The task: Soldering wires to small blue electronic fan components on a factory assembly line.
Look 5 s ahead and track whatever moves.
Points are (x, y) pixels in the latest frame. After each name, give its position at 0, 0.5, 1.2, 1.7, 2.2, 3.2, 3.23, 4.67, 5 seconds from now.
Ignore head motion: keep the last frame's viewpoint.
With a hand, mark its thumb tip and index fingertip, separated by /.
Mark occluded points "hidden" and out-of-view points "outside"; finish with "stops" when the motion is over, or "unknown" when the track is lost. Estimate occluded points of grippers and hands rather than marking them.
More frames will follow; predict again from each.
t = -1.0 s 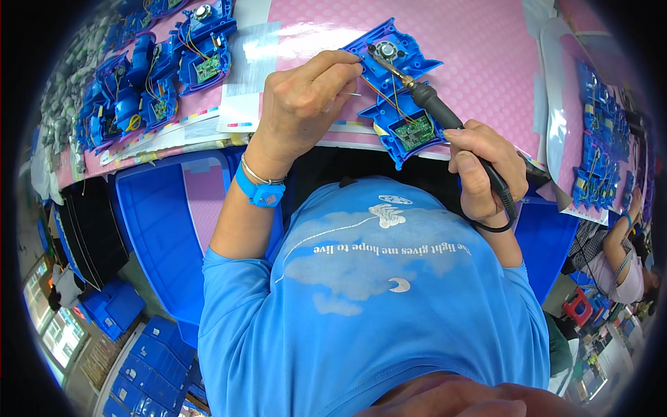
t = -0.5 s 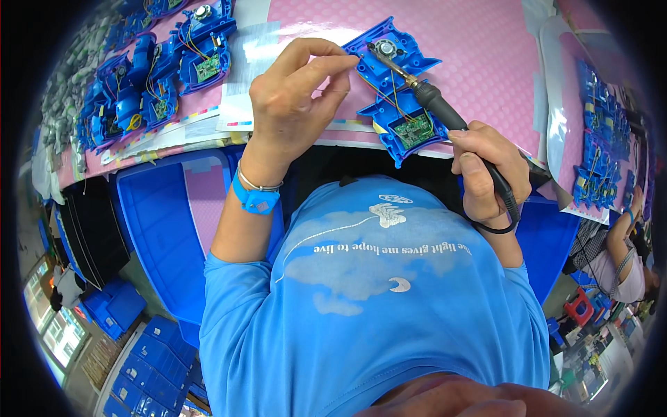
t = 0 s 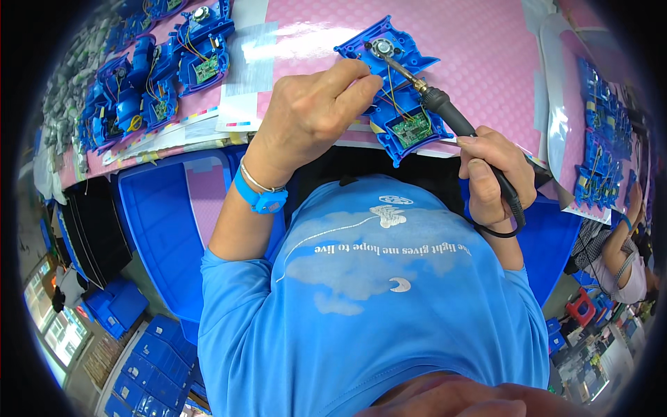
black soldering iron: (445, 108) (441, 106) (446, 107) (448, 108) (486, 96) (536, 91) (532, 86) (434, 40) (289, 47)
blue plastic shell with circuit board and wires: (395, 92) (395, 92) (395, 92) (395, 92) (399, 83) outside stops
bunch of blue wired plastic shells: (599, 168) (599, 168) (599, 168) (599, 168) (599, 168) (599, 168) (599, 168) (522, 112) (447, 78)
left hand: (364, 95)/(372, 82) (368, 88)/(375, 75) (366, 85)/(375, 71) (366, 88)/(375, 75) (363, 112)/(383, 94) outside (443, 39)/(444, 30) (442, 106)/(440, 96) (329, 95)/(326, 81)
right hand: (467, 163)/(463, 141) (461, 155)/(456, 133) (468, 163)/(463, 139) (469, 161)/(464, 138) (505, 149)/(501, 125) (526, 137)/(534, 116) (514, 125)/(527, 106) (553, 131)/(573, 129) (459, 81)/(488, 57)

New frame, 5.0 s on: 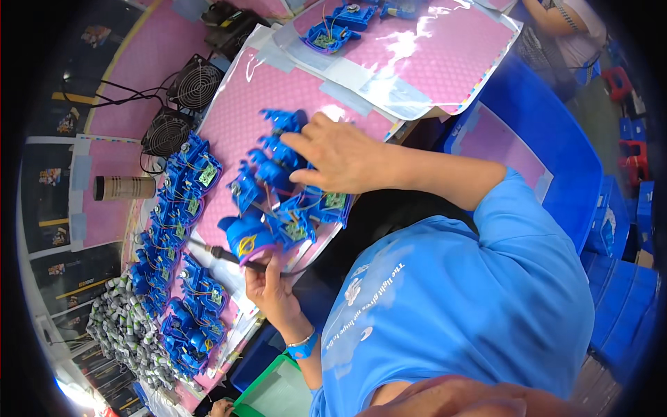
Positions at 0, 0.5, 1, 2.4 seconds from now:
black soldering iron: (231, 257) (219, 288) (221, 273) (226, 279)
bunch of blue wired plastic shells: (354, 21) (354, 21) (378, 6) (308, 121)
left hand: (272, 256)/(264, 252) (257, 280)/(251, 280) (251, 280)/(248, 276) (249, 277)/(249, 277)
right hand: (300, 175)/(292, 137) outside outside outside

